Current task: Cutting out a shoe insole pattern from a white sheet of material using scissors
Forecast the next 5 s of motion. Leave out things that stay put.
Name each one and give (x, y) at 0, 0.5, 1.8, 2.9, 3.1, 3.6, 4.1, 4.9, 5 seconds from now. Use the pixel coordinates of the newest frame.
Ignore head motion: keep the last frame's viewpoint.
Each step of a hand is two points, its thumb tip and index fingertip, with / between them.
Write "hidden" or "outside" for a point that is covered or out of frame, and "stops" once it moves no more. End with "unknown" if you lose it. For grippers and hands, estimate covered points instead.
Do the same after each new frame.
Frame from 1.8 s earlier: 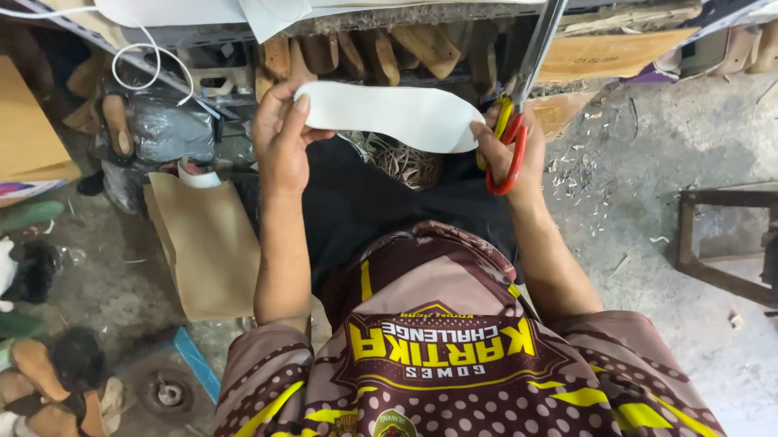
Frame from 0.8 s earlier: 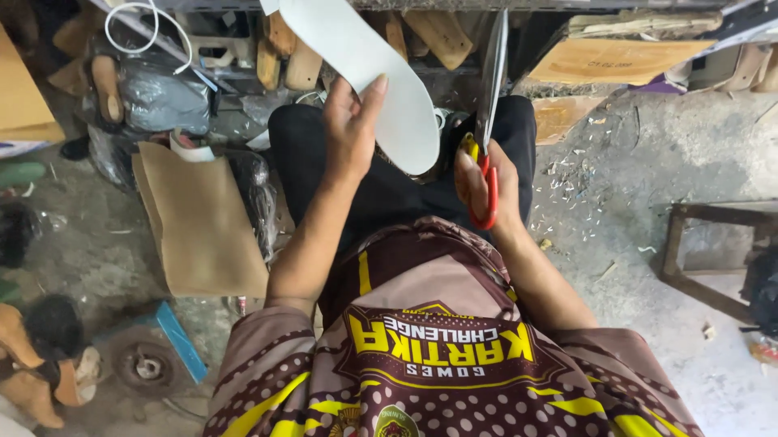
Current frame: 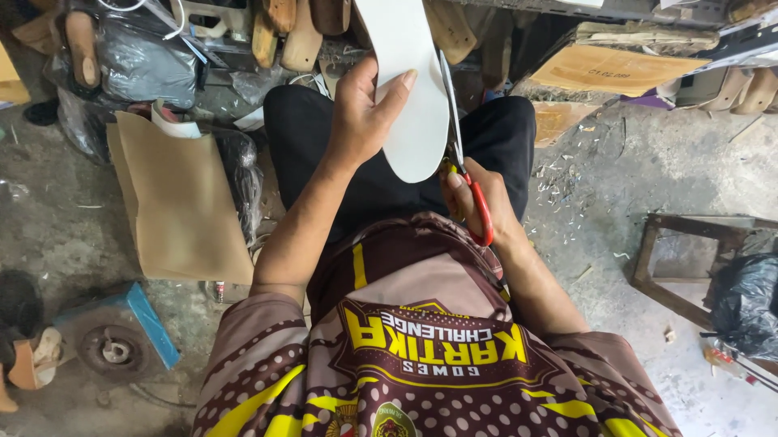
white cut-out insole: (407, 67) (407, 67) (403, 69) (419, 82) (420, 81) (416, 82) (419, 81) (402, 66) (398, 61)
left hand: (410, 76)/(412, 68) (409, 79)/(410, 72) (404, 76)/(403, 76) (416, 71)/(415, 72) (416, 72)/(412, 73) (412, 73)/(412, 70) (417, 74)/(413, 75) (417, 73)/(403, 60) (413, 70)/(398, 53)
right hand: (449, 173)/(451, 192) (450, 171)/(455, 193) (450, 171)/(472, 194) (447, 171)/(461, 184) (448, 170)/(465, 185) (449, 168)/(472, 186) (447, 165)/(469, 185) (452, 177)/(444, 188) (450, 180)/(444, 189)

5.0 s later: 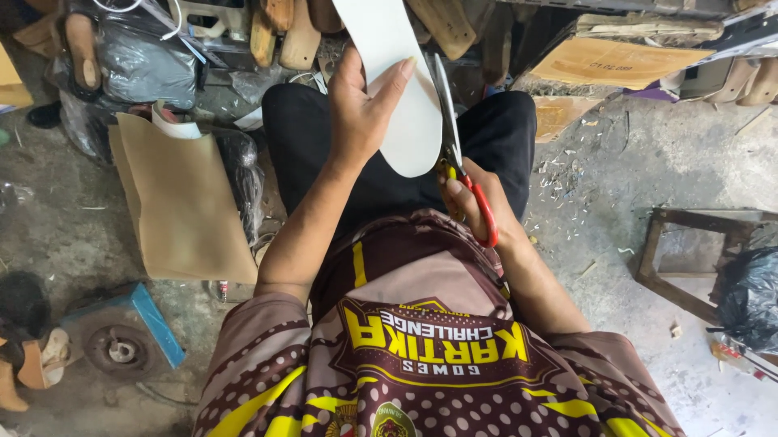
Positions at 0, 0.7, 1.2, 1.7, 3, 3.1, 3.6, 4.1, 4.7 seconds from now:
red and yellow handled scissors: (456, 155) (455, 156) (455, 156) (456, 153) (469, 135) (471, 135) (457, 150) stops
white cut-out insole: (394, 58) (395, 60) (392, 60) (396, 65) (413, 64) (409, 64) (399, 57) stops
left hand: (409, 67)/(395, 50) (415, 71)/(396, 53) (411, 71)/(393, 48) (415, 75)/(396, 47) (443, 111)/(435, 97) (438, 104)/(432, 95) (426, 86)/(417, 68) stops
right hand: (449, 178)/(443, 187) (445, 176)/(457, 195) (447, 174)/(466, 195) (444, 175)/(457, 193) (442, 154)/(451, 173) (450, 156)/(464, 177) (452, 173)/(441, 180) (449, 172)/(444, 181) (450, 169)/(462, 190)

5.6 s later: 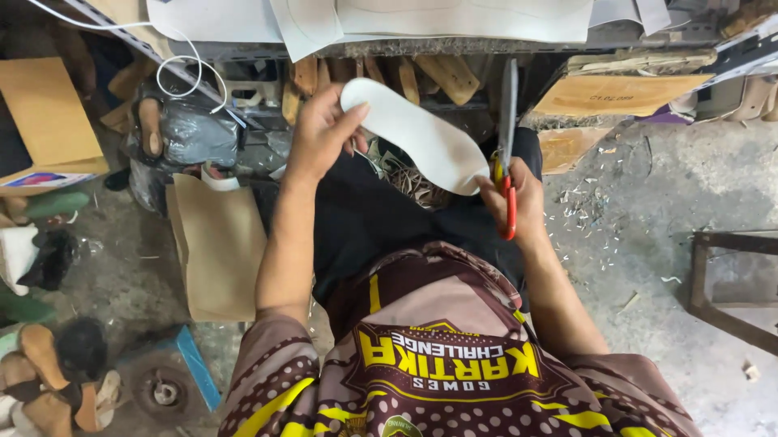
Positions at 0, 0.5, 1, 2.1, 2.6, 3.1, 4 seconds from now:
red and yellow handled scissors: (504, 164) (544, 166) (525, 177) (481, 175) (460, 163) (466, 178) (448, 165)
white sheet with traced insole outline: (306, 22) (306, 22) hidden (408, 125) (409, 148) (346, 88) (361, 94)
right hand: (481, 182)/(493, 178) (517, 180)/(519, 185) (502, 185)/(502, 203) (466, 189)/(466, 196) (442, 191)/(456, 191) (458, 192)/(456, 208) (446, 188)/(433, 196)

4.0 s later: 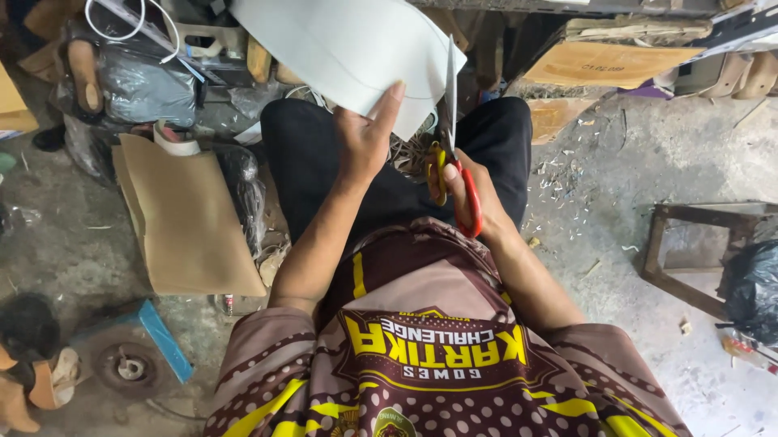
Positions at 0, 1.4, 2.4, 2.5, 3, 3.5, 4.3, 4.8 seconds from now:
red and yellow handled scissors: (447, 140) (456, 139) (457, 143) (457, 145) (456, 150) stops
white sheet with traced insole outline: (350, 51) (353, 71) (344, 67) (343, 67) (337, 66) (335, 65) (353, 73) (358, 75)
left hand: (401, 90)/(389, 68) (406, 110)/(402, 87) (400, 105)/(394, 82) (398, 105)/(391, 81) (389, 109)/(387, 85) (380, 113)/(377, 84) (388, 121)/(386, 84) (392, 125)/(389, 84)
right hand: (447, 167)/(428, 173) (456, 157)/(435, 172) (458, 163)/(440, 183) (458, 165)/(441, 185) (458, 169)/(444, 188) (458, 171)/(452, 196) (463, 177)/(450, 197) (465, 177)/(448, 193)

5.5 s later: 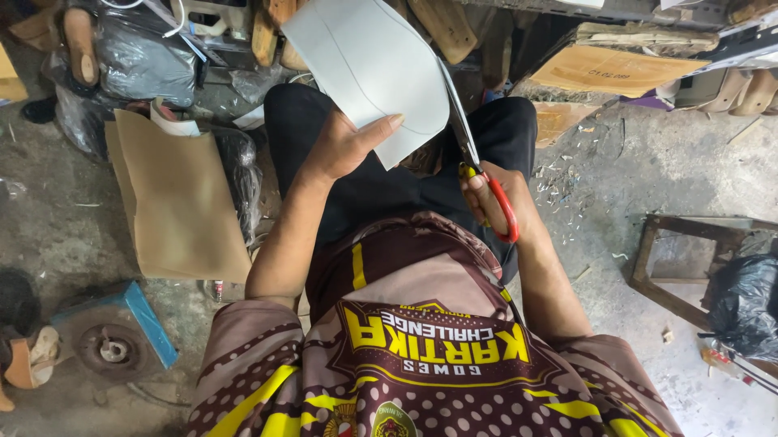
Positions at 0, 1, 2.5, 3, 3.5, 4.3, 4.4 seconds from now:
white sheet with traced insole outline: (368, 64) (379, 62) (390, 69) (389, 71) (389, 76) (380, 67) (382, 82)
left hand: (399, 117)/(396, 78) (398, 82)/(395, 66) (404, 102)/(406, 79) (400, 102)/(401, 77) (399, 110)/(404, 83) (379, 75)/(383, 48) (384, 75)/(387, 58)
right hand: (469, 176)/(470, 205) (474, 181)/(455, 194) (477, 181)/(455, 191) (472, 180)/(461, 200) stops

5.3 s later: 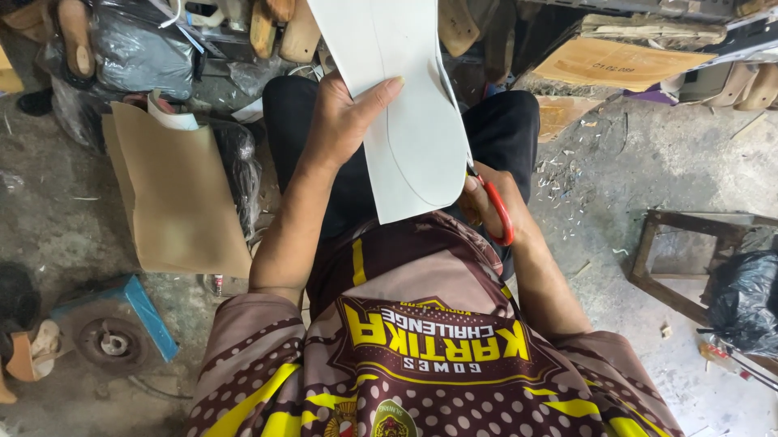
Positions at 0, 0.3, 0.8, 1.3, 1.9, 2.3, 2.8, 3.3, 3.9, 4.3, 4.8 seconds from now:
red and yellow handled scissors: (470, 165) (476, 174) (487, 185) (488, 184) (491, 196) (501, 222) (500, 220) (467, 105) (468, 106) (468, 106) (476, 148)
white sheet with traced insole outline: (394, 87) (396, 91) (398, 98) (397, 98) (402, 99) (414, 111) (408, 112) (424, 128) stops
left hand: (399, 83)/(404, 62) (402, 90)/(405, 67) (408, 99)/(411, 79) (408, 102)/(411, 82) (410, 97)/(406, 76) (410, 91)/(412, 75) (408, 94)/(406, 74) (426, 105)/(426, 93) (425, 109)/(424, 92) (428, 112)/(425, 97) (424, 99)/(422, 88)
right hand: (466, 176)/(472, 204) (464, 170)/(471, 200) (462, 174)/(470, 198) (462, 177)/(475, 194) (463, 181)/(475, 198) (464, 176)/(479, 193) (464, 179)/(479, 195) (465, 173)/(480, 187) (464, 174)/(479, 186) (463, 176)/(479, 185) (461, 178)/(473, 186)

